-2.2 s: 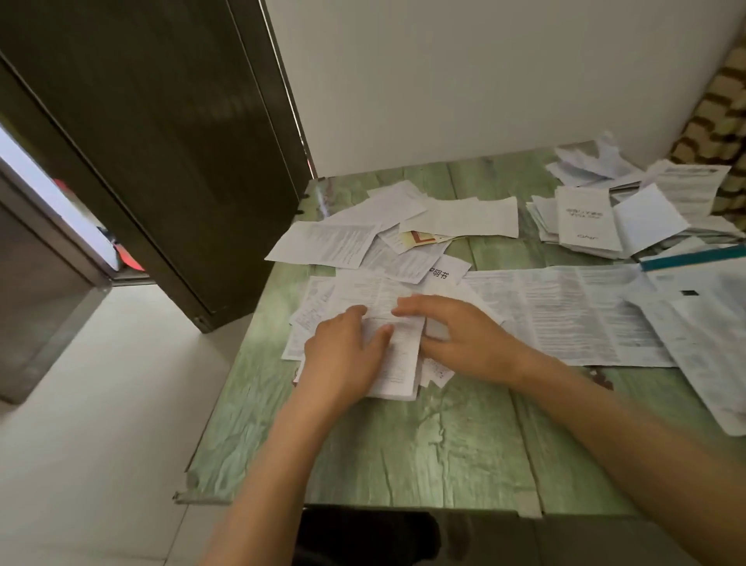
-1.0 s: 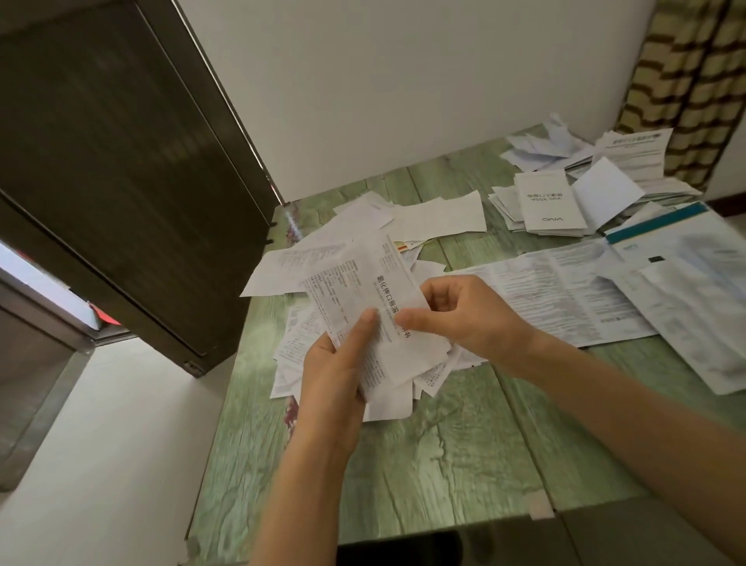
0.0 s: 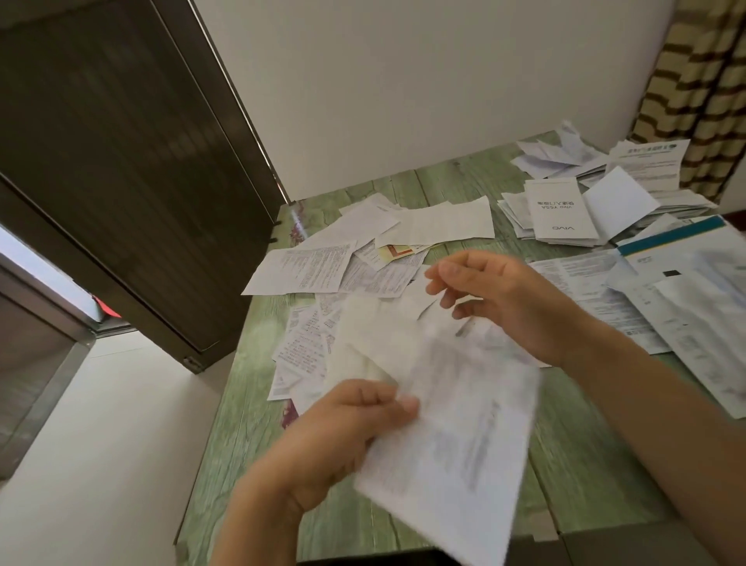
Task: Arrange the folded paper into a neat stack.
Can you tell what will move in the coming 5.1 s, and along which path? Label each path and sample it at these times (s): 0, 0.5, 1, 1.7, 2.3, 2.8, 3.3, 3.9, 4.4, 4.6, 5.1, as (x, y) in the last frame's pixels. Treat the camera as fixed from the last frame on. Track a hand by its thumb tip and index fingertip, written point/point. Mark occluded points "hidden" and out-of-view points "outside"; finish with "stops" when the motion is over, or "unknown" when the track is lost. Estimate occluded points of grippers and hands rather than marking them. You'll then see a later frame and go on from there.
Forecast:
white leaflet with bold Chinese title: (457, 441) (451, 485) (443, 480) (421, 412) (411, 330) (404, 321) (414, 347) (434, 379) (412, 367) (436, 359) (738, 273)
left hand: (428, 412)/(434, 433) (422, 434)/(441, 456) (418, 437)/(436, 456) (365, 345)/(381, 363) (349, 329)/(372, 341) (383, 335)/(402, 341) (356, 332)/(383, 330) (416, 353)/(426, 357) (366, 337)/(388, 354) (387, 347)/(400, 366) (430, 345)/(455, 337)
right hand: (428, 279)/(420, 287) (431, 392)/(437, 400) (456, 337)/(452, 351) (417, 350)/(426, 357) (427, 294)/(426, 300) (427, 299)/(423, 297) (439, 321)/(439, 334) (408, 338)/(406, 343) (428, 327)/(427, 333) (463, 320)/(460, 325) outside

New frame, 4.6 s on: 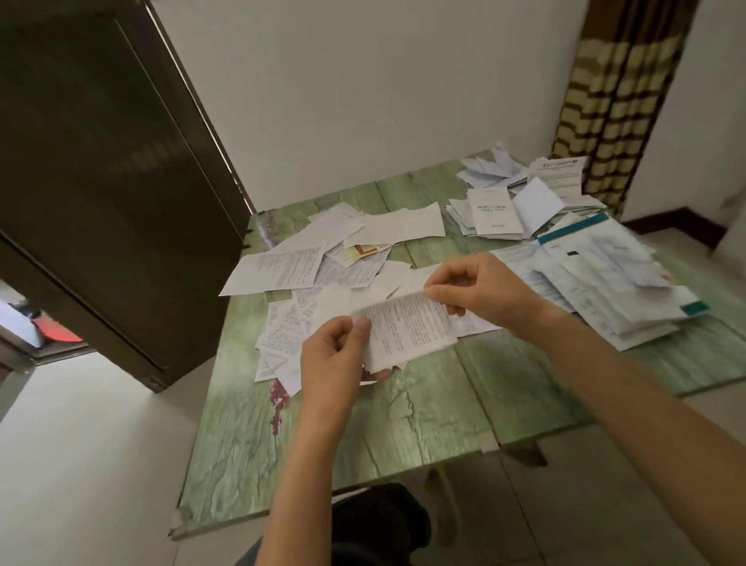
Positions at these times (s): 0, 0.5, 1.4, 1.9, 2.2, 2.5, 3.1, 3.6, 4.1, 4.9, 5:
white leaflet with bold Chinese title: (403, 329) (617, 250) (627, 260) stops
yellow leaflet with red border: (366, 300) (366, 300) (366, 300) (378, 317) (375, 302) (396, 274) (401, 307) (388, 326) (395, 353) (396, 336) (392, 333)
left hand: (363, 319)/(374, 334) (398, 314)/(417, 306) (356, 324)/(363, 303) (350, 345)/(343, 316) (327, 324)/(335, 320) (359, 315)/(368, 319) (376, 309)/(381, 307) (355, 322)/(361, 317) (351, 332)/(368, 326) (378, 315)/(383, 325) (372, 311)/(378, 322)
right hand: (423, 295)/(420, 298) (675, 239)/(665, 236) (523, 300)/(518, 301) (403, 328)/(373, 294) (402, 304)/(390, 303) (427, 289)/(417, 285) (425, 296)/(409, 290) (412, 312)/(401, 307) (411, 319)/(404, 314) (407, 319)/(403, 311) (403, 320)/(408, 314)

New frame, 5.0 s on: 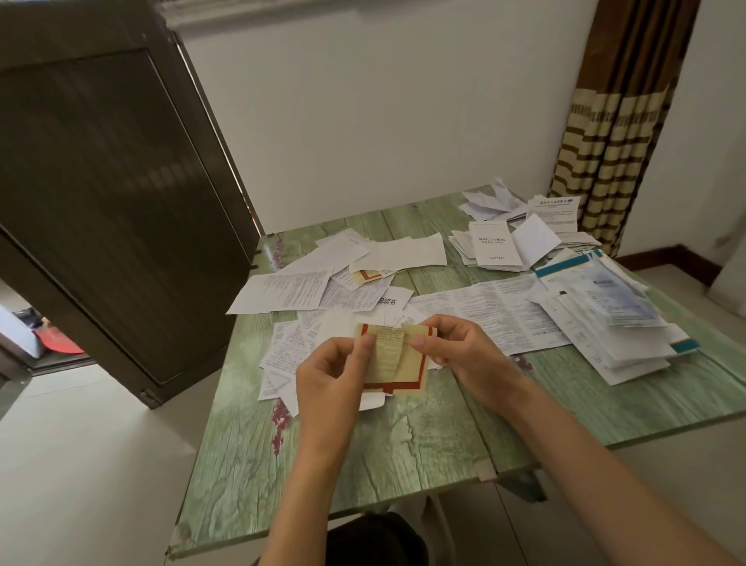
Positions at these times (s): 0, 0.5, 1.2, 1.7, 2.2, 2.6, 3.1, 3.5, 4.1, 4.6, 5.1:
yellow leaflet with red border: (394, 357) (398, 380) (403, 368) (395, 359) (451, 235) (485, 245) (489, 250) (489, 257) stops
cream leaflet with blank back: (339, 327) (339, 327) (339, 327) (339, 327) (339, 327) (339, 327) (339, 327) (339, 327) (362, 318) (343, 292) (355, 308)
left hand: (375, 336)/(380, 346) (379, 341)/(393, 335) (410, 363)/(423, 359) (387, 350)/(395, 364) (360, 338)/(372, 331) (354, 330)/(368, 321) (352, 337)/(361, 323) (398, 356)/(338, 324) (344, 349)/(321, 314) (324, 335)/(326, 331) (330, 328)/(344, 330)
right hand: (404, 345)/(409, 340) (407, 342)/(399, 349) (411, 333)/(399, 334) (411, 336)/(403, 328) (462, 258)/(465, 251) (494, 251)/(496, 250) (491, 252)/(500, 249) (392, 304)/(387, 300) (387, 303)/(380, 304) (357, 298)/(346, 310) (367, 322)/(351, 325)

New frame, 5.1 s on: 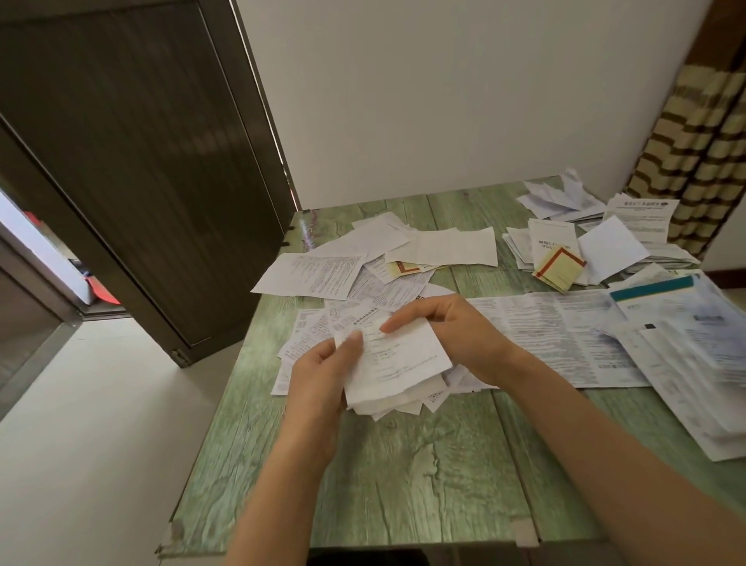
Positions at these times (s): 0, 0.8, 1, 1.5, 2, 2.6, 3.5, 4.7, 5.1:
cream leaflet with blank back: (394, 362) (394, 349) (386, 352) (398, 358) (396, 369) (405, 374) (524, 239) (553, 261) (553, 261)
small white leaflet with dense text: (449, 385) (449, 385) (449, 385) (449, 385) (449, 385) (449, 385) (449, 385) (432, 355) (427, 350)
left hand: (356, 329)/(372, 334) (366, 341)/(370, 333) (366, 341)/(369, 333) (345, 315)/(387, 330) (362, 330)/(369, 334) (387, 352)/(387, 352) (378, 346)/(388, 341) (422, 371)/(389, 328) (417, 357)/(377, 316)
right hand: (399, 327)/(381, 329) (414, 273)/(388, 321) (383, 322)/(377, 328) (378, 332)/(392, 336) (379, 352)/(384, 351) (397, 340)/(397, 346) (520, 267)/(524, 258) (423, 312)/(433, 298) (424, 315)/(421, 287)

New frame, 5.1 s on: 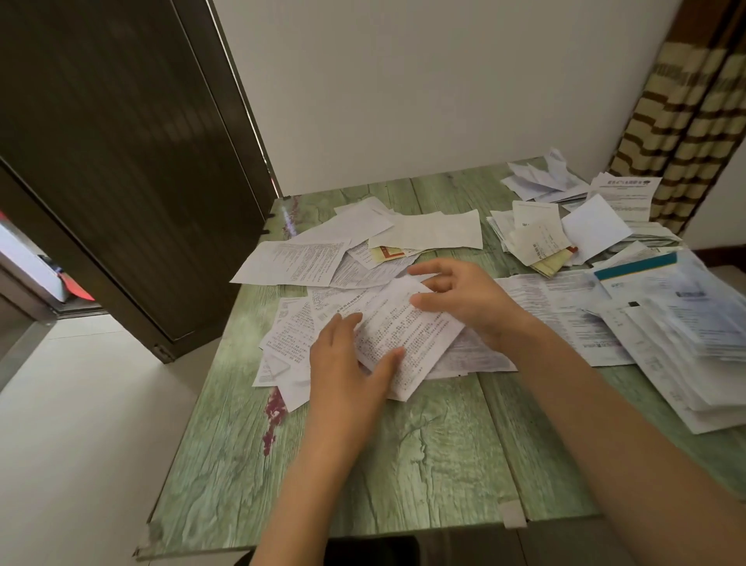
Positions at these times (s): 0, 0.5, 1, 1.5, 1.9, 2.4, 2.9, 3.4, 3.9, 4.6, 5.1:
small white leaflet with dense text: (408, 334) (364, 308) (369, 337) (361, 337) (363, 338) (362, 337) (365, 336) (376, 345) (393, 363) (387, 319) (520, 235)
left hand: (402, 343)/(361, 303) (343, 313)/(359, 318) (343, 322)/(356, 324) (335, 328)/(339, 323) (341, 332)/(340, 328) (341, 332)/(340, 332) (317, 341)/(340, 323) (352, 337)/(366, 340) (354, 337)/(366, 350) (343, 306)/(350, 303) (380, 295)/(391, 283)
right hand: (408, 300)/(405, 272) (402, 283)/(395, 255) (385, 321)/(374, 298) (378, 333)/(374, 315) (378, 330)/(374, 317) (373, 322)/(367, 325) (393, 321)/(386, 327) (386, 290)/(374, 294) (373, 335)/(373, 339) (410, 300)/(402, 293) (524, 248)/(519, 240)

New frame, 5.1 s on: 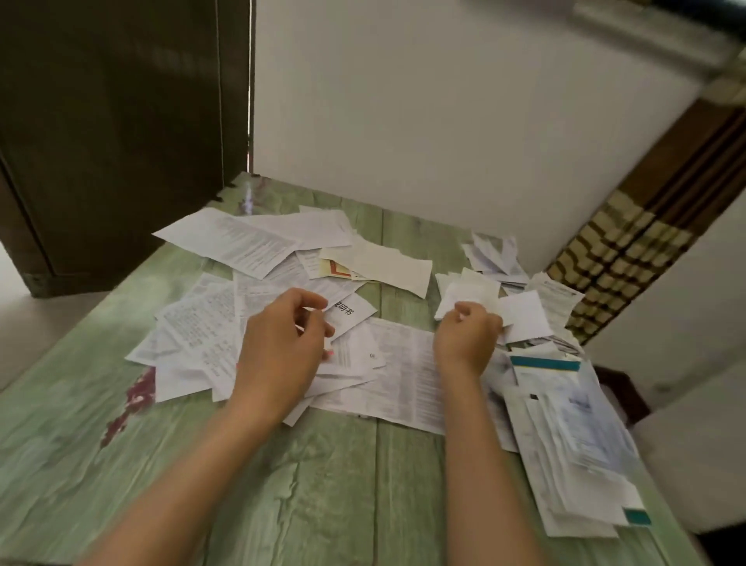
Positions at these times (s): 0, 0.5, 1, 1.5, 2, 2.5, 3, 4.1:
white slip with red stripe: (344, 354) (344, 354) (344, 354) (304, 334) (288, 350) (260, 309) (271, 269) (272, 329)
left hand: (313, 306)/(329, 298) (305, 316)/(323, 308) (330, 351)/(308, 293) (303, 323)/(302, 329) (313, 340)/(294, 311) (302, 319)/(298, 335) (268, 285)/(243, 286) (272, 305)/(271, 296)
right hand: (463, 310)/(462, 302) (459, 316)/(468, 294) (351, 330)/(333, 301) (352, 343)/(321, 316) (343, 340)/(313, 323) (305, 335)/(304, 338) (317, 306)/(319, 321) (308, 319)/(315, 287)

